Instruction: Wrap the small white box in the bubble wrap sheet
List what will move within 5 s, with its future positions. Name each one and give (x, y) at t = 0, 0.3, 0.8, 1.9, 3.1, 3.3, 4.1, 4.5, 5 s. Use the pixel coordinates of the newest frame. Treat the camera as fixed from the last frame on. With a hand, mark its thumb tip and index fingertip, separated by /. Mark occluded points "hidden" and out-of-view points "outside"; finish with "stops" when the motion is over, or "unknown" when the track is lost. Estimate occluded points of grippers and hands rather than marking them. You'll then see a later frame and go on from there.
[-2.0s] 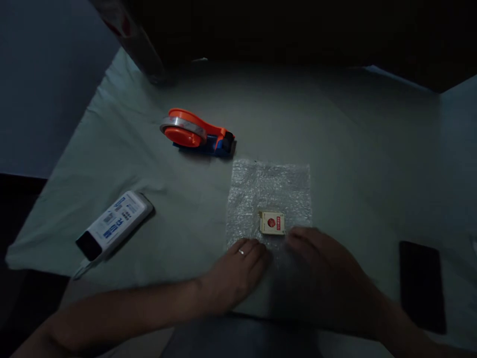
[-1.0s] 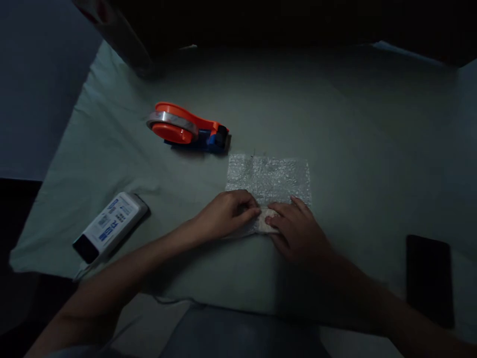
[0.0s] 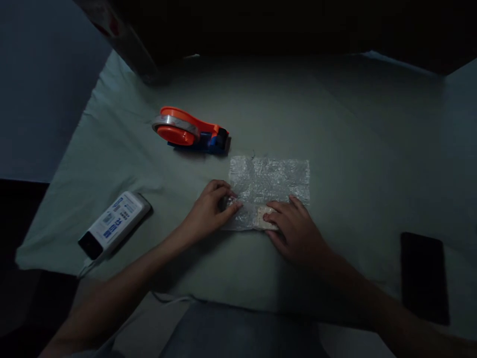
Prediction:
bubble wrap sheet: (268, 193) (267, 194) (267, 194) (273, 192) (283, 195) (282, 195) (271, 190) stops
left hand: (238, 202)/(234, 200) (233, 206)/(227, 209) (238, 217)/(233, 217) (249, 214)/(243, 202) (271, 233)/(276, 226) (270, 233)/(276, 225) (269, 233)/(279, 224) (270, 236)/(271, 231) (270, 234)/(269, 231)
right hand: (269, 228)/(265, 220) (270, 228)/(266, 220) (268, 229)/(264, 219) (268, 224)/(256, 212) (317, 229)/(325, 214) (303, 226)/(309, 212) (279, 224)/(278, 204) (281, 224)/(276, 202) (276, 221)/(267, 196)

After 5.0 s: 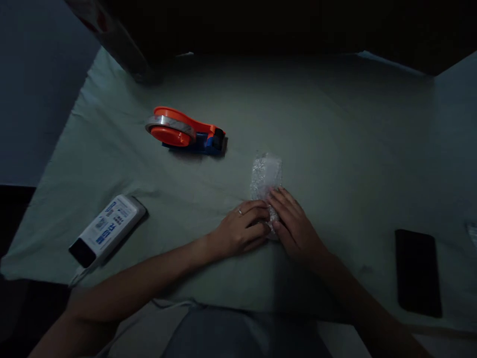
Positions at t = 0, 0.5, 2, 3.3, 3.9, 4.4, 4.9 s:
small white box with red logo: hidden hidden (269, 183) (272, 140) (276, 192) (271, 208) (274, 207)
bubble wrap sheet: (266, 191) (263, 193) (269, 176) (272, 140) (274, 190) (266, 204) (277, 203)
left hand: (269, 235)/(268, 232) (258, 234)/(267, 228) (270, 197)/(275, 175) (271, 156)/(272, 121) (276, 199)/(269, 168) (278, 210)/(269, 193) (261, 219)/(272, 182)
right hand: (275, 222)/(265, 198) (274, 219)/(264, 196) (271, 175)/(266, 172) (279, 131)/(275, 122) (291, 166)/(277, 192) (283, 208)/(276, 205) (296, 178)/(296, 183)

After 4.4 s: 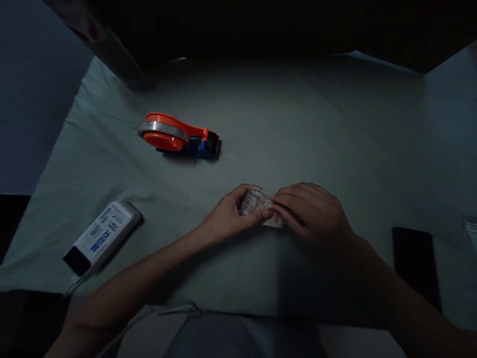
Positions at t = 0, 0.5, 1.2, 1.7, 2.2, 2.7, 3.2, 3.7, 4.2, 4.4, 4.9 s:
small white box with red logo: (265, 210) (269, 209) (267, 206) (263, 222) (263, 222) (263, 222) (265, 224) (334, 213) (306, 222) (263, 219) (263, 220)
bubble wrap sheet: (260, 206) (271, 205) (268, 189) (262, 203) (262, 204) (269, 217) (268, 213) (263, 215) (259, 210) (258, 205) (261, 213)
left hand: (271, 212)/(264, 194) (256, 221)/(266, 184) (257, 197)/(257, 197) (226, 226)/(238, 206) (245, 228)/(254, 211) (233, 273)/(237, 271) (266, 256)/(253, 208) (268, 262)/(264, 215) (267, 260)/(278, 233) (268, 259)/(276, 235) (256, 282)/(258, 249)
right hand: (276, 210)/(269, 206) (288, 179)/(289, 185) (281, 195)/(277, 182) (305, 228)/(296, 218) (284, 235)/(280, 218) (295, 259)/(294, 262) (274, 230)/(262, 211) (325, 223)/(340, 206) (305, 237)/(317, 207) (266, 231)/(261, 204) (264, 229)/(254, 207)

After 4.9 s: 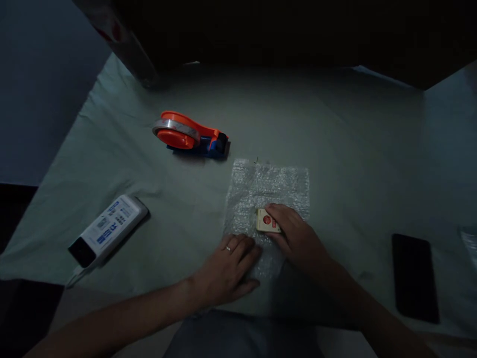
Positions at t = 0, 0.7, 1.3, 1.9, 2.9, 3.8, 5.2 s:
bubble wrap sheet: (265, 214) (268, 210) (270, 196) (269, 197) (281, 196) (273, 195) (284, 196)
left hand: (259, 282)/(262, 249) (251, 253)/(255, 250) (254, 212)/(250, 219) (235, 216)/(229, 208) (262, 219)/(259, 216) (254, 232)/(246, 216) (271, 237)/(276, 236)
right hand: (269, 229)/(261, 207) (296, 267)/(291, 267) (288, 236)/(278, 227) (269, 234)/(258, 222) (266, 234)/(258, 225) (268, 223)/(264, 201) (283, 243)/(271, 236)

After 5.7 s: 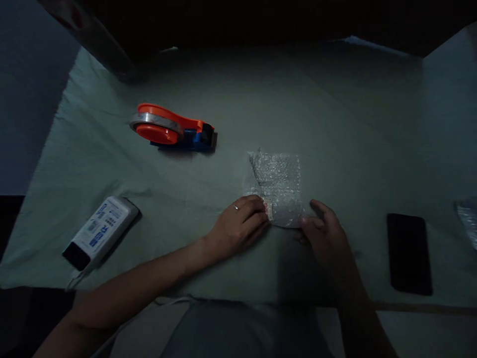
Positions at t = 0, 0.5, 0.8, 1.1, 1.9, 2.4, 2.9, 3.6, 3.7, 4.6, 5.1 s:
bubble wrap sheet: (274, 189) (273, 187) (271, 187) (261, 186) (257, 188) (258, 185) (260, 186) stops
left hand: (265, 224)/(270, 220) (262, 225)/(274, 217) (263, 223)/(274, 216) (264, 224)/(275, 217) (246, 224)/(254, 207) (258, 222)/(261, 221) (253, 235)/(265, 227) (255, 232)/(263, 229) (255, 228)/(264, 223) (253, 206)/(269, 197) (255, 201)/(270, 194)
right hand: (302, 215)/(308, 202) (294, 209)/(300, 201) (285, 209)/(290, 213) (273, 210)/(273, 209) (270, 225)/(260, 210) (265, 221)/(259, 209) (271, 221)/(263, 207) (274, 216)/(263, 190) (274, 215)/(262, 190) (267, 229)/(261, 222) (266, 224)/(257, 218)

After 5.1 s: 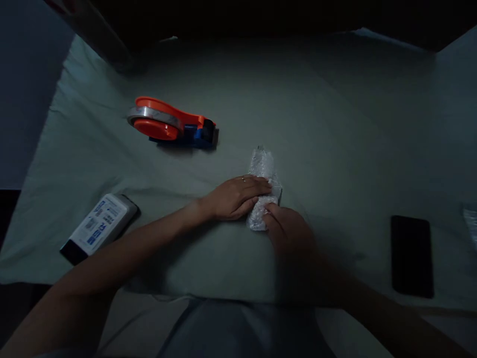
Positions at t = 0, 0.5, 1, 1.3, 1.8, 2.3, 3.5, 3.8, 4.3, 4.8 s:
small white box with red logo: (262, 214) (262, 212) (262, 212) (262, 212) (262, 211) (267, 195) (270, 162) (268, 147) (270, 133) (267, 184)
bubble wrap sheet: (265, 189) (265, 188) (265, 188) (265, 188) (266, 187) (266, 178) (270, 162) (268, 147) (270, 133) (269, 181)
left hand: (258, 200)/(274, 194) (254, 173)/(265, 159) (270, 154)/(265, 150) (273, 152)/(265, 149) (267, 152)/(271, 149) (265, 197)/(269, 181) (263, 173)/(269, 155) (262, 143)/(264, 130) (268, 159)/(262, 112) (272, 192)/(264, 170)
right hand: (268, 225)/(260, 218) (269, 220)/(261, 216) (267, 218)/(260, 217) (266, 217)/(261, 215) (270, 218)/(262, 213) (277, 195)/(265, 190) (279, 160)/(276, 145) (270, 163)/(269, 140) (276, 130)/(276, 129) (286, 149)/(279, 181)

